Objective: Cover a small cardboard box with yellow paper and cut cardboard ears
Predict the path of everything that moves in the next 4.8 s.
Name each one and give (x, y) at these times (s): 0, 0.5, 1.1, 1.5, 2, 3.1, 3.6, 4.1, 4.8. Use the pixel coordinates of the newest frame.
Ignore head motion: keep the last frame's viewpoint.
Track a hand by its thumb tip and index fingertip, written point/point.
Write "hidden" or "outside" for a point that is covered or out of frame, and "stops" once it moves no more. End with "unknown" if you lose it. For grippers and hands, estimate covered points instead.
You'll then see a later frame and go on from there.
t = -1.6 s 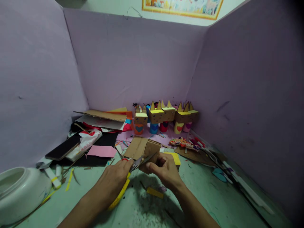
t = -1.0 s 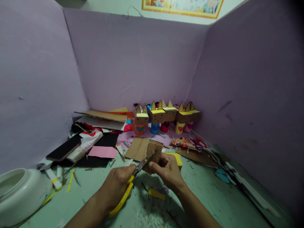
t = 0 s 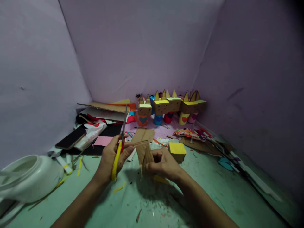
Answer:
scissors with yellow and red handles: (121, 143) (129, 156) (117, 146) (117, 146) (136, 160) (131, 157) (133, 160) (131, 159) (131, 158)
brown cardboard ear piece: (145, 155) (139, 165) (138, 153) (142, 148) (160, 132) (157, 133) (157, 138) (155, 134) (153, 137)
left hand: (134, 147)/(128, 137) (141, 168)/(138, 144) (132, 151)/(125, 140) (129, 145)/(124, 141) (134, 164)/(140, 153) (129, 159)/(136, 145) (137, 156)/(140, 149) (127, 166)/(136, 147) (126, 166)/(133, 152)
right hand: (148, 167)/(148, 167) (143, 182)/(145, 182) (141, 161)/(139, 160) (146, 152)/(146, 149) (166, 139)/(166, 134) (165, 141)/(164, 136) (158, 145)/(157, 141) stops

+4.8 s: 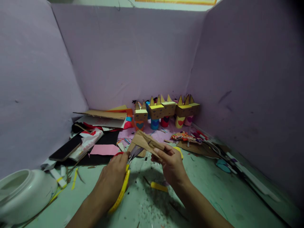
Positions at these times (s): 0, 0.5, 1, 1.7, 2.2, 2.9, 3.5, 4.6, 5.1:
scissors with yellow and red handles: (128, 167) (125, 167) (124, 165) (122, 161) (118, 159) (120, 158) (120, 162) (123, 161) (131, 166)
brown cardboard ear piece: (148, 143) (145, 151) (147, 152) (137, 165) (135, 161) (139, 162) (138, 163) (140, 159) (163, 140)
left hand: (123, 175)/(130, 160) (122, 172)/(129, 167) unknown
right hand: (154, 150)/(154, 147) (148, 158)/(147, 155) (148, 159)/(147, 157) (141, 171)/(139, 170) (136, 170)/(132, 161) (139, 164)/(138, 164) (138, 164)/(139, 166) (143, 159)/(141, 163) (167, 141)/(165, 142)

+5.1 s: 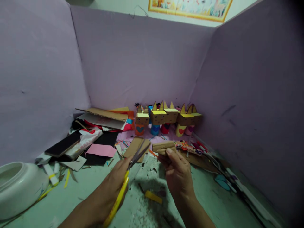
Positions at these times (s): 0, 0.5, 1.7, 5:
scissors with yellow and red handles: (127, 171) (131, 180) hidden (128, 180)
brown cardboard ear piece: (163, 148) (155, 154) (156, 155) (149, 158)
left hand: (130, 178)/(136, 162) (135, 187)/(144, 162) unknown
right hand: (167, 150)/(165, 149) (158, 155)/(157, 154) (154, 160)/(153, 158) (152, 160)/(150, 163)

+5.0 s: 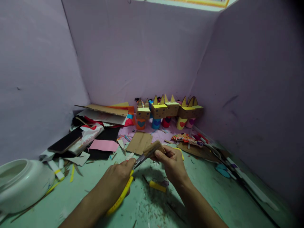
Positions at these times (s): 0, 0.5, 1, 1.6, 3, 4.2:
scissors with yellow and red handles: (132, 172) (132, 172) (131, 173) (122, 158) (130, 166) (138, 171)
brown cardboard ear piece: (152, 150) (150, 151) (152, 151) (154, 154) (150, 159) (155, 158)
right hand: (155, 152)/(154, 155) (153, 154)/(153, 158) (153, 153)/(153, 159) (153, 154)/(151, 156) (153, 158)/(152, 154) (152, 161)/(150, 160)

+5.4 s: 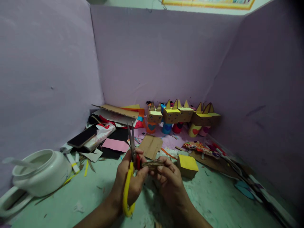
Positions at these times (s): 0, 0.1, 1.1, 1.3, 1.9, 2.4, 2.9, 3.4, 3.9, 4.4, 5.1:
scissors with yellow and red handles: (132, 163) (130, 160) (121, 157) (122, 160) (119, 158) stops
brown cardboard ear piece: (153, 165) (150, 166) (156, 160) (156, 161) (153, 168) (155, 173) (155, 172) (158, 169) (157, 170) stops
left hand: (147, 166)/(142, 155) (145, 165)/(141, 153) (122, 162)/(122, 153) (125, 157)/(124, 150) (150, 174)/(144, 181) (155, 176)/(146, 178) (156, 174)/(148, 176) (152, 165)/(145, 171) (150, 164)/(146, 169) (151, 167)/(147, 172) (149, 161)/(147, 170)
right hand: (158, 167)/(160, 163) (154, 169)/(156, 165) (157, 162)/(159, 164) (157, 164)/(159, 163) (153, 175)/(154, 171) (155, 168)/(155, 172) (155, 168)/(158, 174) (158, 169)/(162, 172) (159, 175)/(155, 163) (157, 172)/(154, 162) (156, 172)/(155, 168)

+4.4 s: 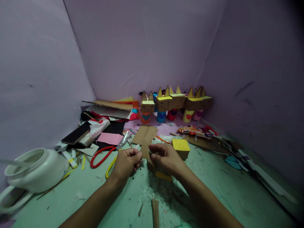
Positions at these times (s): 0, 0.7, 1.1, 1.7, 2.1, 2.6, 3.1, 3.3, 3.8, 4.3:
brown cardboard ear piece: (150, 158) (149, 155) (148, 156) (143, 155) (143, 155) (145, 156) (147, 160) (145, 150) (149, 156) (151, 151)
small cardboard triangle: (144, 151) (140, 152) hidden hidden hidden hidden hidden (134, 146) (131, 142) (137, 146)
left hand: (145, 153)/(141, 159) (141, 147)/(141, 156) (145, 157)/(149, 150) (141, 150)/(138, 151) (141, 150)/(139, 152) (142, 150)/(140, 152) (140, 154)/(143, 157) (137, 146)/(134, 156) (132, 144)/(129, 146) (139, 149)/(136, 152)
right hand: (152, 157)/(148, 148) (149, 157)/(148, 153) (149, 154)/(144, 149) (142, 163)/(147, 168) (142, 162)/(147, 169) (142, 157)/(143, 160) (142, 161)/(146, 163) (146, 153)/(144, 153) (149, 157)/(149, 157) (151, 153)/(155, 154)

